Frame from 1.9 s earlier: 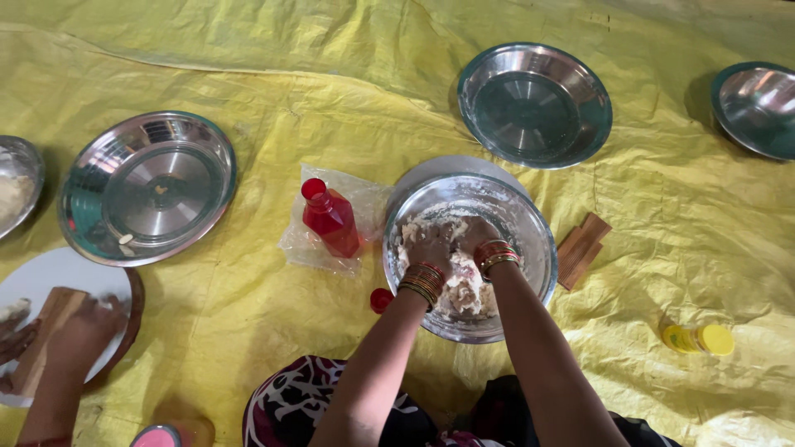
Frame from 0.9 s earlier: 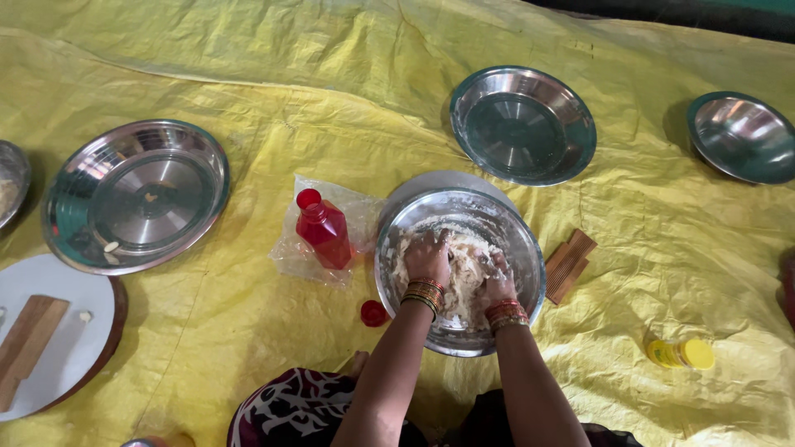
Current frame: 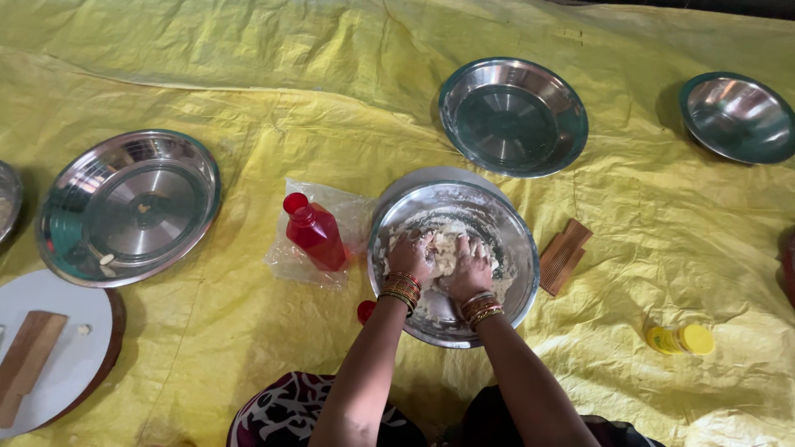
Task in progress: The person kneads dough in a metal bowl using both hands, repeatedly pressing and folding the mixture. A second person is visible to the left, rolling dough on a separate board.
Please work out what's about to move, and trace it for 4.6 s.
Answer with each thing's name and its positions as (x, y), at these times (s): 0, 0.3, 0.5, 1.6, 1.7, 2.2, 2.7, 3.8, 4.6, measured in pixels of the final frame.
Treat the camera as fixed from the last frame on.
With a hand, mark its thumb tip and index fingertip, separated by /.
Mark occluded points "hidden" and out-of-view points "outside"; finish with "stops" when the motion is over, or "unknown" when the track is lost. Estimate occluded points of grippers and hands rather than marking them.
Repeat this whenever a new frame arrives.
pale lump of dough: (442, 252) (444, 246) (442, 243) (448, 252) (449, 243) (450, 227) (452, 227) (452, 241) (436, 251)
left hand: (430, 253)/(432, 230) (432, 245)/(427, 233) (434, 272)/(431, 234) (439, 267)/(444, 231) (440, 257)/(439, 226) (446, 235)/(424, 232) (457, 242)/(424, 232) (447, 236)/(407, 233) (455, 240)/(466, 236)
right hand: (437, 280)/(465, 235) (452, 240)/(471, 226) (452, 225)/(471, 226) (443, 282)/(471, 229) (443, 267)/(475, 225) (449, 239)/(485, 234) (449, 238)/(483, 232) (455, 292)/(437, 254) (495, 229)/(450, 228)

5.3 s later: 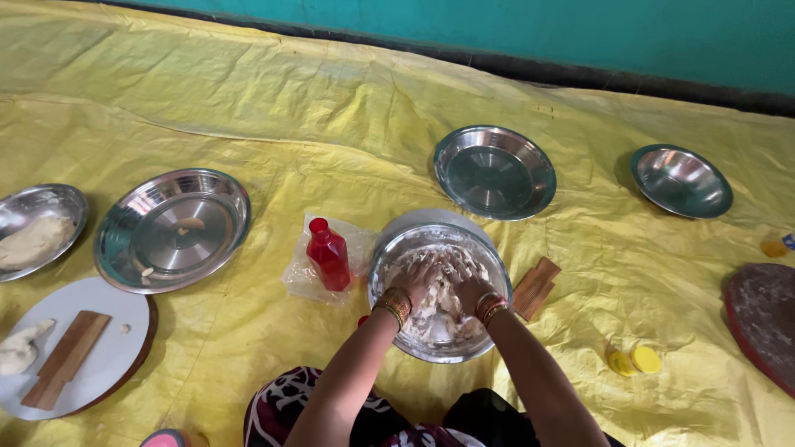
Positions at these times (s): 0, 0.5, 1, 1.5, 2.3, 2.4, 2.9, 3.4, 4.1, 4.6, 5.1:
left hand: (416, 301)/(441, 260) (427, 295)/(430, 246) (430, 274)/(424, 276) (430, 253)/(425, 256) (390, 246)/(395, 248) (406, 254)/(405, 244) (416, 322)/(441, 271) (424, 284)/(428, 253) (429, 271)/(401, 264) (447, 306)/(420, 245) (418, 279)/(447, 259)
right hand: (454, 319)/(446, 267) (444, 288)/(462, 256) (441, 264)/(462, 260) (449, 275)/(458, 262) (404, 301)/(410, 279) (403, 291)/(406, 274) (437, 310)/(442, 267) (429, 290)/(447, 253) (428, 268)/(446, 265) (454, 293)/(457, 254) (459, 303)/(466, 286)

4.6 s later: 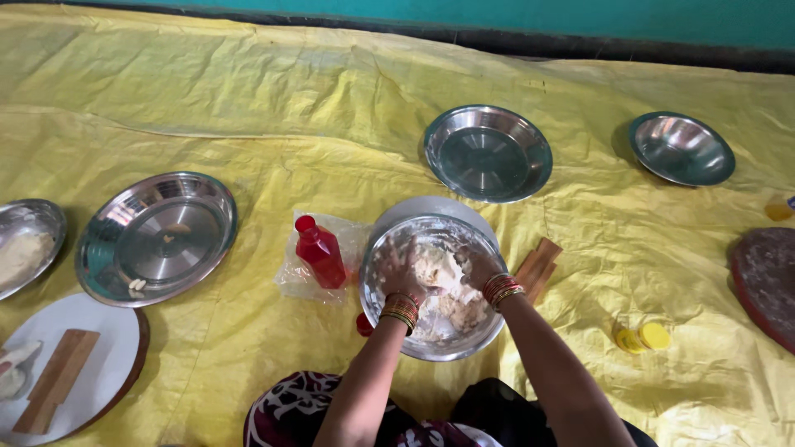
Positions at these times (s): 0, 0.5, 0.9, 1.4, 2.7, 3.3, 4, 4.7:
pale lump of dough: (436, 269) (442, 275) (411, 269) (417, 260) (426, 262) (423, 257) (431, 279) (422, 278)
steel mixing bowl: (435, 287) (434, 287) (438, 288) (437, 286) (439, 288) (439, 287) (448, 304) (448, 306)
left hand: (446, 295)/(414, 234) (414, 270)/(443, 248) (419, 240)/(428, 228) (425, 263)/(420, 235) (425, 272)/(418, 247) (425, 264)/(417, 233) (427, 285)/(424, 261) (423, 254)/(430, 250)
right hand: (453, 281)/(453, 241) (458, 292)/(464, 273) (424, 262)/(428, 254) (406, 264)/(405, 245) (470, 308)/(462, 287) (457, 324)/(454, 316) (439, 258)/(439, 255) (433, 277)/(447, 253)

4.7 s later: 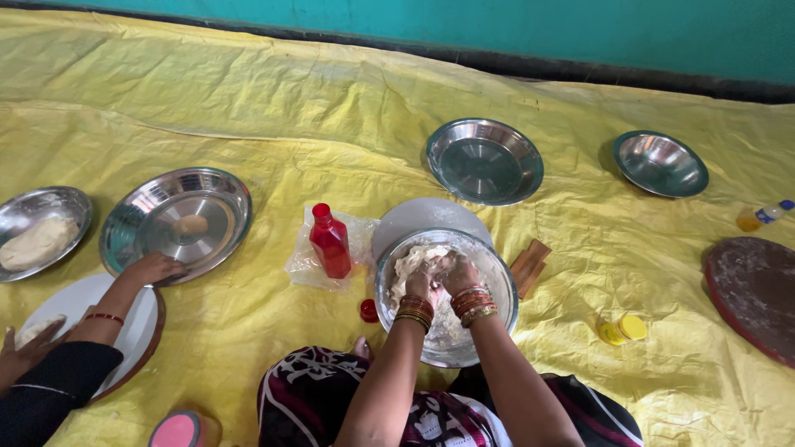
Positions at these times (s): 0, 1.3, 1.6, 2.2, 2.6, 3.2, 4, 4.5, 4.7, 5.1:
left hand: (423, 249)/(431, 247) (450, 270)/(452, 282) (455, 281)/(464, 284) (453, 280)/(455, 280) (462, 281)/(466, 281) (444, 282)/(447, 275) (433, 257)/(456, 263) (453, 265)/(452, 270) (452, 266)/(453, 271) (439, 240)/(446, 253)
right hand: (433, 271)/(446, 250) (505, 252)/(459, 244) (499, 261)/(458, 247) (498, 260)/(470, 248) (489, 256)/(446, 248) (478, 259)/(457, 255) (449, 253)/(452, 272) (449, 267)/(476, 240) (441, 281)/(460, 250) (461, 261)/(444, 264)

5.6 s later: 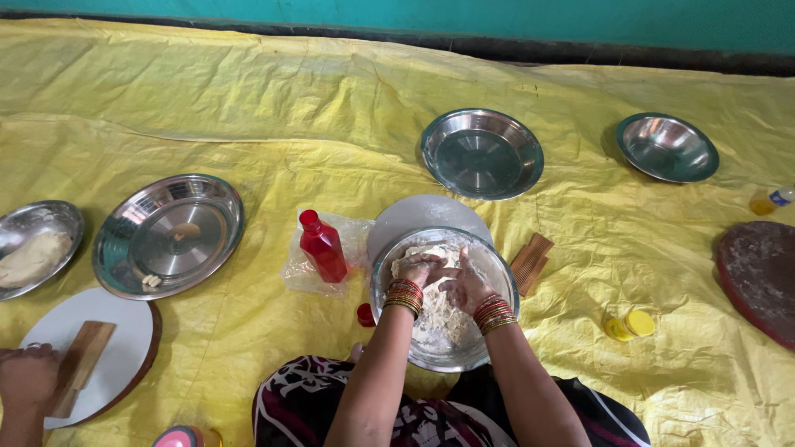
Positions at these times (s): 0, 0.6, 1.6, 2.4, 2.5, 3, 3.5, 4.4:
left hand: (447, 252)/(447, 249) (432, 240)/(453, 242) (445, 232)/(449, 251) (434, 254)/(440, 263) (423, 257)/(438, 272) (443, 244)/(441, 249) (447, 235)/(437, 227) (439, 236)/(442, 247)
right hand: (463, 239)/(428, 265) (449, 237)/(436, 241) (487, 250)/(440, 251) (422, 253)/(439, 216) (419, 259)/(432, 219) (439, 233)/(441, 216) (490, 252)/(439, 251) (437, 285)/(432, 263)

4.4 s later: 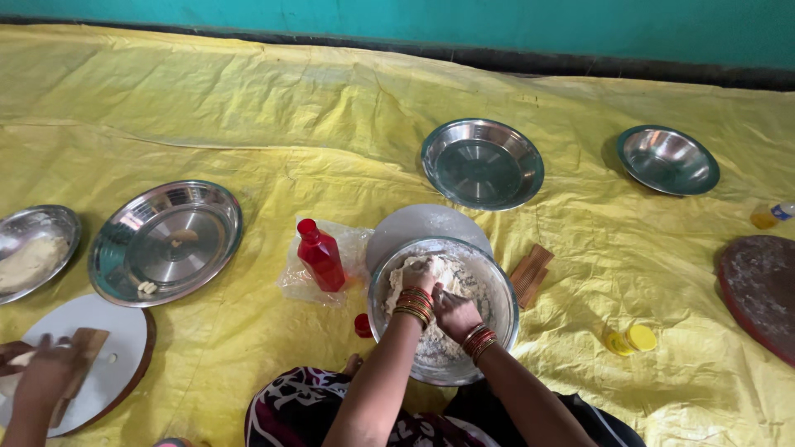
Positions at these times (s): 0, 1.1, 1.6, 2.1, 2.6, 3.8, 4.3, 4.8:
pale lump of dough: (416, 279) (416, 279) (416, 279) (416, 279) (416, 279) (419, 278) (424, 265) (435, 273)
left hand: (438, 247)/(440, 257) (438, 276)/(442, 266) (432, 250)/(452, 251) (451, 263)/(448, 272) (452, 260)/(446, 249) (426, 296)/(416, 259) (418, 275)/(412, 256) (429, 278)/(412, 250)
right hand: (435, 297)/(431, 274) (467, 247)/(428, 259) (435, 249)/(447, 233) (419, 254)/(448, 228) (481, 246)/(447, 257) (414, 305)/(422, 256) (421, 271)/(435, 263) (448, 300)/(455, 269)

